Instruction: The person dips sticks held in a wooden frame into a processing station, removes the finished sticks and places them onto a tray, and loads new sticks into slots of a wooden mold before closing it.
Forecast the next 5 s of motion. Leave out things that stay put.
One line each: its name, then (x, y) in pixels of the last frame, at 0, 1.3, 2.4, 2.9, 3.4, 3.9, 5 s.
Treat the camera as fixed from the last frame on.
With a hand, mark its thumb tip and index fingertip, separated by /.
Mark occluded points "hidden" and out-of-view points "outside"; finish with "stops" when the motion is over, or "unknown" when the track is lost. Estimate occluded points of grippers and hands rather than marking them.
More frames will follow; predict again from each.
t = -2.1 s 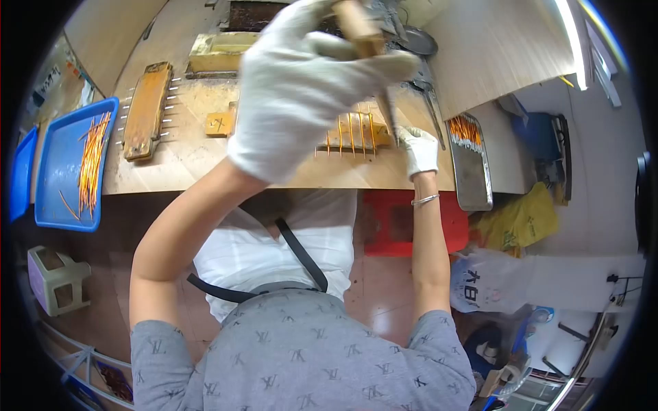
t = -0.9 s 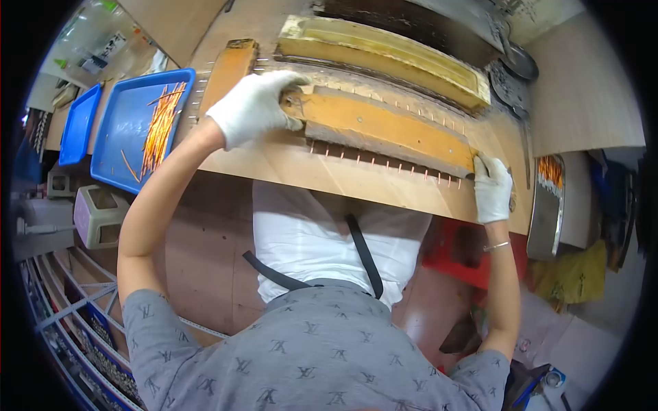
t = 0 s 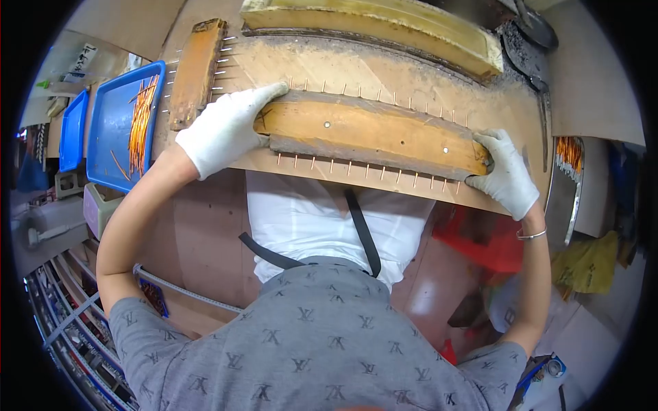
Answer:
long wooden clamp frame with copper sticks: (372, 134) (418, 150) (418, 147) (369, 142) (350, 134) (367, 142) (347, 123)
long-handled metal scraper: (542, 113) (542, 113) (542, 113) (544, 107) (571, 97) hidden outside
left hand: (261, 129)/(282, 87) (437, 129)/(420, 116) (349, 95)/(330, 105) (250, 117)/(233, 97) (249, 116)/(244, 96) (254, 113)/(254, 97) (250, 118)/(240, 100)
right hand: (472, 177)/(478, 135) (469, 186)/(475, 148) (497, 187)/(503, 148) (538, 117)/(544, 126) (565, 114)/(567, 122) outside outside

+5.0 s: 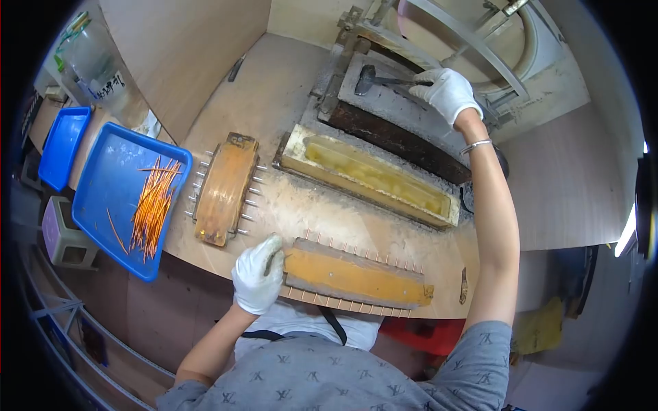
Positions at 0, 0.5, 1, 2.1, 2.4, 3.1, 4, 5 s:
long wooden clamp frame with copper sticks: (355, 277) (358, 279) (361, 280) (363, 279) (363, 279) (362, 281) (361, 277) (367, 282)
long-handled metal scraper: (391, 81) (420, 102) (460, 131) (502, 157) (495, 163) (498, 143) (495, 215) (466, 240)
left hand: (279, 255)/(277, 242) (279, 254)/(277, 241) (280, 253)/(279, 241) (279, 253)/(278, 243) (279, 254)/(280, 243) (278, 254)/(280, 243) (281, 267)/(271, 243) (296, 256)/(293, 262)
right hand: (416, 89)/(422, 80) (447, 114)/(451, 102) (480, 146)/(484, 136) (513, 177)/(517, 173) (501, 183)/(506, 181) (502, 154)/(506, 153) (493, 220)/(497, 216) (434, 284)/(430, 282)

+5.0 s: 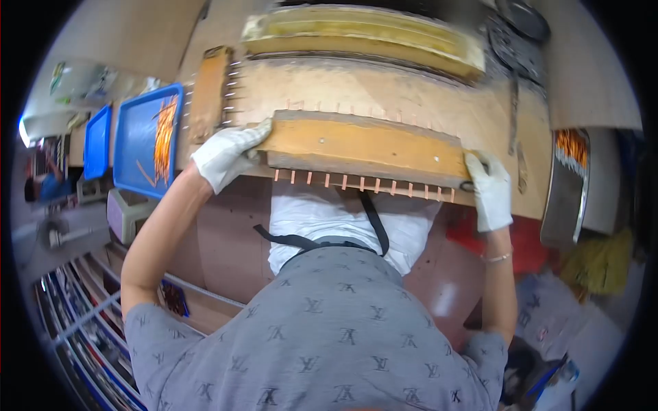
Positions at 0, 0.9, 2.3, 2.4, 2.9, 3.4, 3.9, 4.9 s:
long wooden clamp frame with copper sticks: (365, 146) (352, 188) outside outside (363, 64) (381, 148) stops
single copper stick: hidden hidden (372, 16) (371, 19) (373, 111) (379, 185) (381, 185) (378, 179)
left hand: (265, 126)/(268, 136) (253, 152)/(265, 157) outside outside (245, 47)/(246, 59) (280, 126)/(274, 108) (374, 201)/(364, 194) (387, 181)/(370, 187)
right hand: (470, 154)/(469, 154) (461, 202)/(456, 208) (487, 6)/(485, 18) (482, 7)/(478, 16) (488, 87)/(495, 107) (472, 157)/(480, 178) stops

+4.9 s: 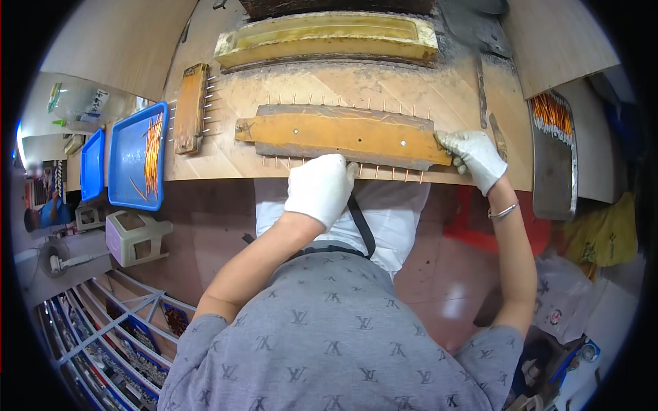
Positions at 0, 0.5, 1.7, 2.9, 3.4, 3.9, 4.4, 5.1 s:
long wooden clamp frame with copper sticks: (344, 137) (342, 136) (342, 134) outside (310, 14) (310, 17) outside outside
single copper stick: (347, 166) (290, 210) (134, 152) (134, 152) (134, 152) (134, 152) hidden hidden
left hand: (354, 166)/(339, 174) (264, 242)/(262, 244) (246, 131)/(237, 118) (202, 4)/(208, 4) (222, 36)/(220, 21) (225, 41)/(222, 24) outside outside
right hand: (438, 136)/(448, 152) (438, 135)/(450, 151) (437, 133)/(444, 148) outside (417, 10)/(422, 10) (418, 14)/(424, 13) outside outside

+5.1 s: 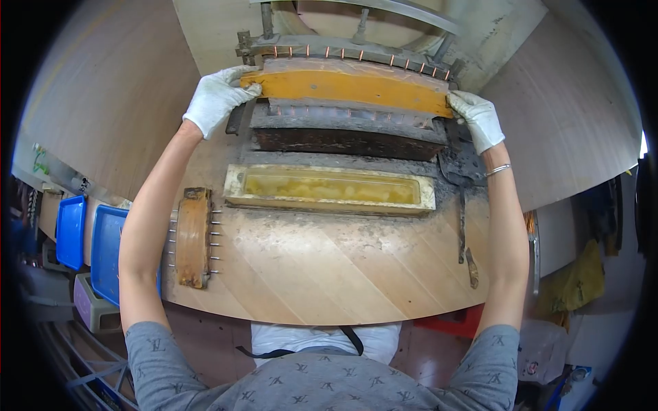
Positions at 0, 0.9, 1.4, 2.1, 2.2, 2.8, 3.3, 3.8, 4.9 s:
long wooden clamp frame with copper sticks: (352, 88) (354, 89) (355, 89) (352, 89) (352, 87) (355, 92) (351, 84) (371, 70) (432, 301)
left hand: (258, 88)/(253, 71) (255, 87)/(251, 69) (258, 88)/(252, 68) (256, 88)/(252, 69) (256, 87)/(252, 69) (263, 90)/(257, 72) (263, 87)/(258, 68) (256, 58)/(251, 37) (420, 239)/(423, 225)
right hand: (448, 96)/(447, 95) (447, 97)/(446, 95) (446, 99)/(445, 96) (445, 97)/(444, 96) (445, 96)/(445, 95) (445, 98)/(444, 98) (439, 95)/(441, 91) (477, 96)/(474, 92) (467, 346)/(459, 346)

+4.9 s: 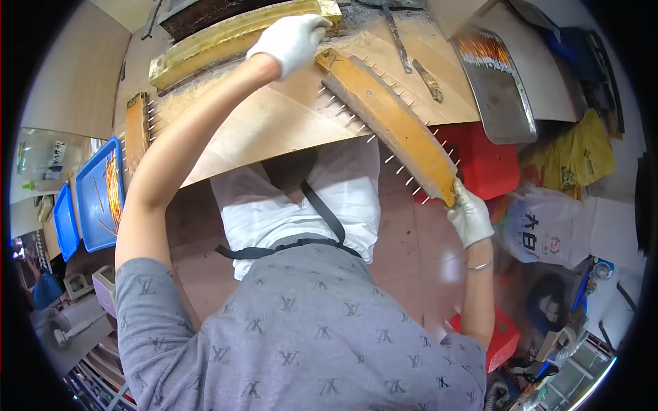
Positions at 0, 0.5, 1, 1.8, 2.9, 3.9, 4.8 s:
long wooden clamp frame with copper sticks: (391, 123) (292, 142) (263, 131) (225, 119) (235, 117) (244, 122) (246, 122)
long-handled metal scraper: (395, 33) (395, 33) (395, 33) outside outside outside outside
left hand: (319, 31)/(326, 24) (250, 224)/(266, 220) (211, 203)/(219, 192) (167, 166)/(172, 160) (170, 168)/(172, 161) stops
right hand: (458, 178)/(448, 183) (271, 223)/(260, 224) (325, 94)/(321, 71) outside outside outside outside

